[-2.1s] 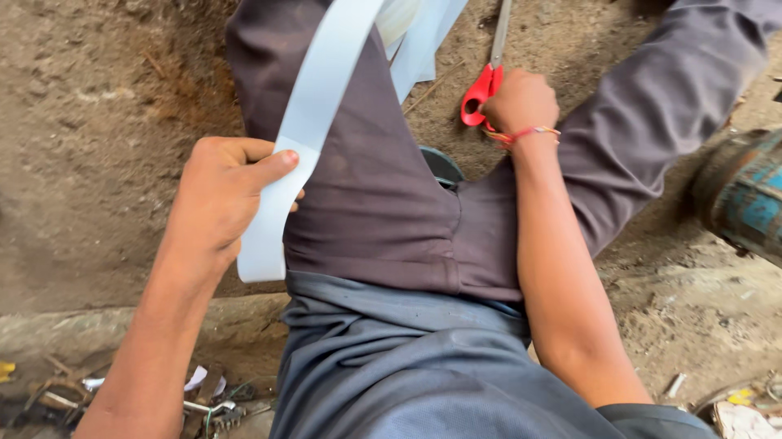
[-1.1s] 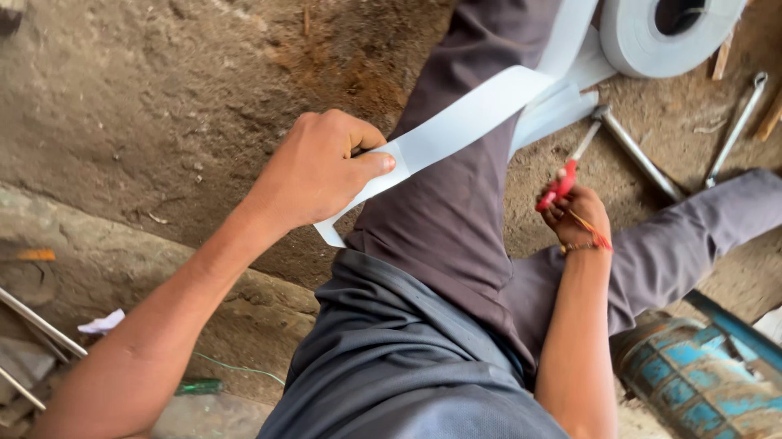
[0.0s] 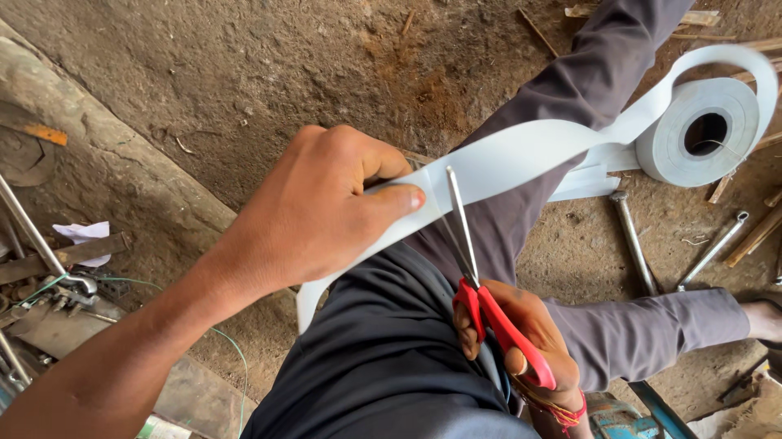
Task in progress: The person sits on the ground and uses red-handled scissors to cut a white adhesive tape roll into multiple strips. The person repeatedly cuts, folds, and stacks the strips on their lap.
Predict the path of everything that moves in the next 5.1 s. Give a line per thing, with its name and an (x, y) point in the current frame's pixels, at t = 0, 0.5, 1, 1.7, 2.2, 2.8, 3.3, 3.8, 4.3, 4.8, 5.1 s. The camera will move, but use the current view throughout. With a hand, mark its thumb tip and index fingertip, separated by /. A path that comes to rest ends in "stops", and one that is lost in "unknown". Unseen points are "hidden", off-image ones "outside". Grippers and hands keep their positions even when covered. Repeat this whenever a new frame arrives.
red-handled scissors: (477, 287) (473, 276) (478, 273) stops
short white tape strip: (348, 262) (379, 260) (390, 260) stops
left hand: (416, 194)/(409, 193) (429, 206)/(418, 212) (438, 205)/(435, 205) (439, 203)/(437, 204) (434, 200)/(430, 205) (435, 202)/(424, 211) (433, 201)/(401, 229) (434, 201)/(404, 228) (434, 205)/(392, 238) (432, 202)/(400, 236) (434, 202)/(393, 241)
right hand: (525, 363)/(456, 310) (521, 352)/(452, 296) (528, 347)/(454, 295) (531, 344)/(459, 302) (526, 341)/(463, 302) (526, 342)/(463, 302) (520, 342)/(462, 300) stops

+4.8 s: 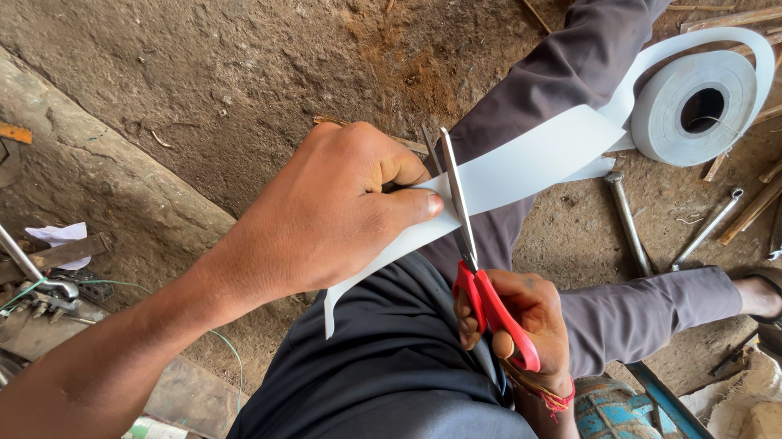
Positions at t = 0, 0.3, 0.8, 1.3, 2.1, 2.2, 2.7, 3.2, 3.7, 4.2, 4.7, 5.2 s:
red-handled scissors: (474, 268) (477, 270) (475, 271) (474, 272) (469, 268) (471, 268) (676, 257) (626, 234) (609, 254) (623, 261) (620, 285) (620, 285)
long white tape unwound from the roll: (540, 151) (542, 153) (541, 154) (542, 153) (537, 144) (667, 99) (667, 99) (667, 99) (667, 99) (667, 99) (667, 99) (662, 106)
short white tape strip: (385, 257) (388, 258) (386, 260) (385, 259) (377, 256) (379, 256) (425, 241) (524, 197) (525, 168) (535, 172) (525, 171) (524, 173)
short white tape strip: hidden hidden hidden hidden hidden hidden (497, 229) (569, 210) (562, 184) (574, 190) stops
left hand: (433, 199)/(398, 235) (435, 199)/(391, 240) (435, 202)/(388, 242) (434, 204)/(392, 240) (433, 199)/(385, 226) (428, 200)/(370, 229) (484, 201)/(462, 206) (592, 155)/(596, 143) (554, 132)/(560, 130) (567, 159)/(568, 148) (571, 160)/(566, 149) (555, 56)/(586, 21)
right hand: (514, 349)/(462, 304) (517, 350)/(464, 305) (514, 352)/(464, 311) (510, 351)/(465, 314) (494, 349)/(462, 309) (495, 348)/(464, 310) (607, 278)/(608, 272) (575, 249)/(568, 251) (533, 251)/(538, 260) (525, 211)/(528, 221) (536, 179)/(531, 183) (542, 174)/(538, 178)

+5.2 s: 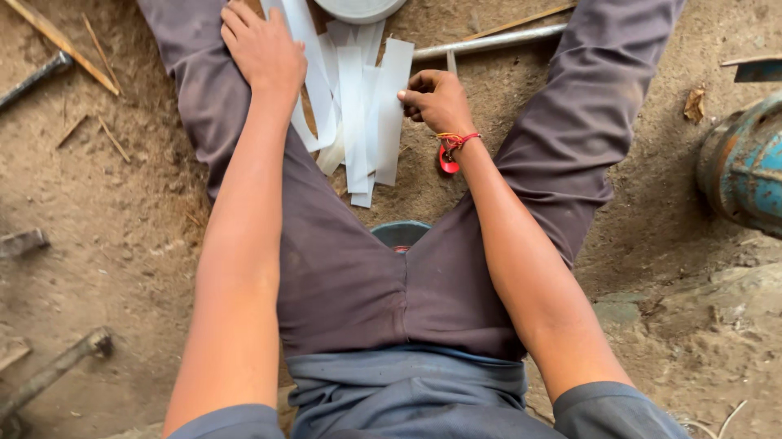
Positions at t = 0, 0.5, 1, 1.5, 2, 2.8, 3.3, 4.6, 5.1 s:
long white tape unwound from the roll: (287, 24) outside (228, 121) (135, 156) (150, 238) (35, 333) (8, 382) (151, 281) (225, 260)
short white tape strip: (391, 112) (390, 110) (406, 101) (416, 125) (335, 179) (258, 219) (266, 220) (283, 251) (304, 224)
left hand: (293, 42)/(261, 10) (273, 52)/(263, 44) (164, 137)/(143, 117) (16, 298)/(27, 283) (97, 336)/(63, 341) (240, 281)/(235, 237) (216, 287)/(218, 245) (271, 289)/(286, 267) (321, 284)/(327, 273)
right hand: (400, 92)/(405, 95) (397, 91)/(399, 93) (413, 85)/(416, 73) (423, 111)/(424, 66) (366, 212)/(348, 172) (314, 218)/(311, 159) (323, 215)/(320, 158) (295, 260)/(293, 256) (294, 257)/(297, 228)

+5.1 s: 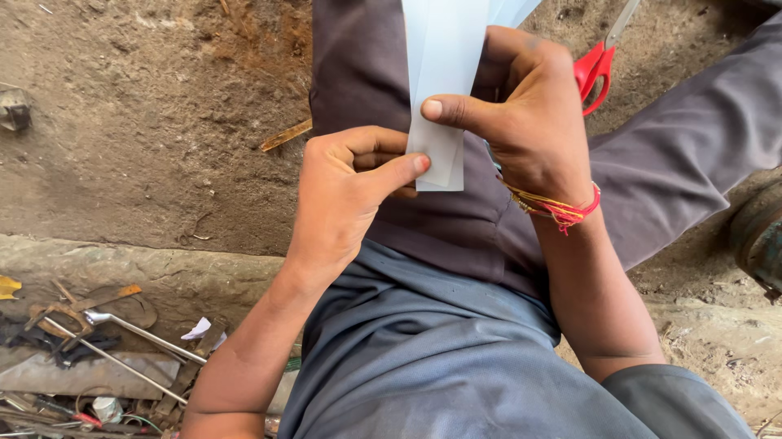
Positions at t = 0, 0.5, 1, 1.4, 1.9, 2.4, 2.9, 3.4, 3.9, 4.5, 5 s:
long white tape unwound from the roll: (413, 30) (386, 45) (376, 56) (372, 56) (354, 48) (336, 41) (317, 33) outside outside outside outside
short white tape strip: (447, 67) (420, 81) (413, 84) (409, 83) (409, 83) (407, 83) (390, 135) (384, 178) (359, 183) (357, 185) (334, 186)
left hand: (424, 159)/(428, 150) (426, 160)/(431, 155) (424, 165)/(424, 150) (425, 166)/(422, 146) (424, 165)/(421, 145) (425, 168)/(425, 145) (390, 109)/(402, 108) (360, 27)/(388, 40) (336, 30)/(366, 46) (333, 30)/(362, 46) (342, 47)/(367, 69)
right hand: (422, 104)/(434, 68) (404, 99)/(432, 51) (403, 108)/(421, 49) (403, 102)/(423, 51) (401, 102)/(429, 45) (399, 105)/(430, 48) (409, 199)/(433, 90) (400, 262)/(429, 156) (373, 266)/(403, 153) (367, 267)/(394, 157) (414, 136)/(403, 105)

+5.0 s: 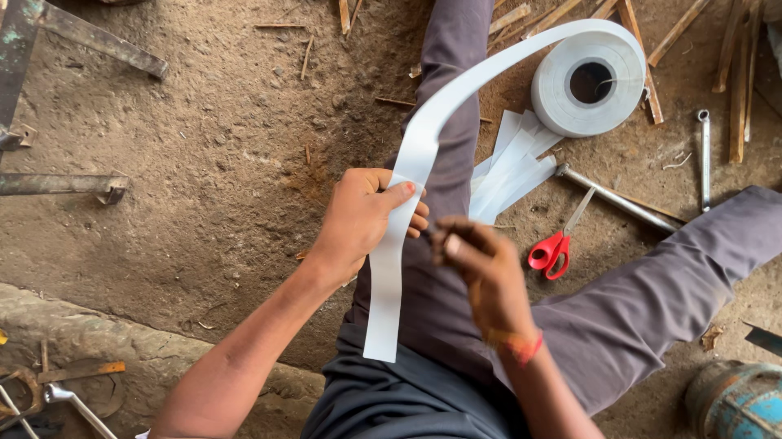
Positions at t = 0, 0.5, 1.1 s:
long white tape unwound from the roll: (458, 88) (474, 108) (474, 100)
short white tape strip: (386, 268) (369, 284) (377, 243)
left hand: (413, 183)/(423, 196) (418, 205)/(421, 220) (403, 210)/(399, 208)
right hand: (449, 243)/(440, 222) (420, 204)/(416, 199) (423, 177)/(423, 177)

